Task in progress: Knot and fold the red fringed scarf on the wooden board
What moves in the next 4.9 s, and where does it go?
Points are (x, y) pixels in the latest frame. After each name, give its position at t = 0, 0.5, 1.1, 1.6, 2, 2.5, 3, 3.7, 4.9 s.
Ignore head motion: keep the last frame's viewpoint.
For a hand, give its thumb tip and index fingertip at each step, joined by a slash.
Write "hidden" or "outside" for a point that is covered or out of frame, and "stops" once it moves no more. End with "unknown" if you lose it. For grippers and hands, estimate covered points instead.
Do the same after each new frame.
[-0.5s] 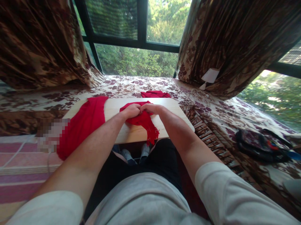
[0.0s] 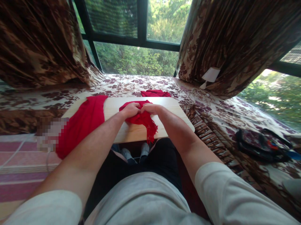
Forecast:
left hand: (141, 112)/(140, 111) (139, 125)/(140, 109) (142, 122)/(145, 114) (141, 115)/(144, 116) (141, 117)/(143, 115) (141, 117)/(142, 116) (142, 118)/(141, 118) (139, 120)/(139, 109) (139, 123)/(138, 110)
right hand: (141, 114)/(140, 113) (146, 108)/(148, 112) (147, 113)/(145, 117) (143, 130)/(142, 129) (140, 125)/(140, 124) (139, 121)/(141, 119) stops

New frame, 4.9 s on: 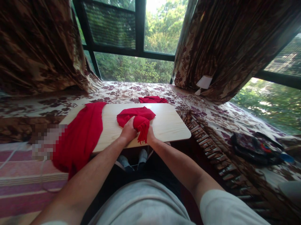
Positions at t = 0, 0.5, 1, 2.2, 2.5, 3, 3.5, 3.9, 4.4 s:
red fringed scarf: (139, 121) (139, 121) (139, 121) (140, 123) (140, 123) (141, 124) (138, 126) stops
left hand: (137, 129)/(136, 116) (138, 127)/(137, 117) (139, 128)/(138, 117) (140, 125)/(142, 120) (140, 126)/(141, 119) (139, 129)/(142, 120) (136, 132)/(130, 124) (138, 141)/(135, 141) (138, 138)/(139, 134)

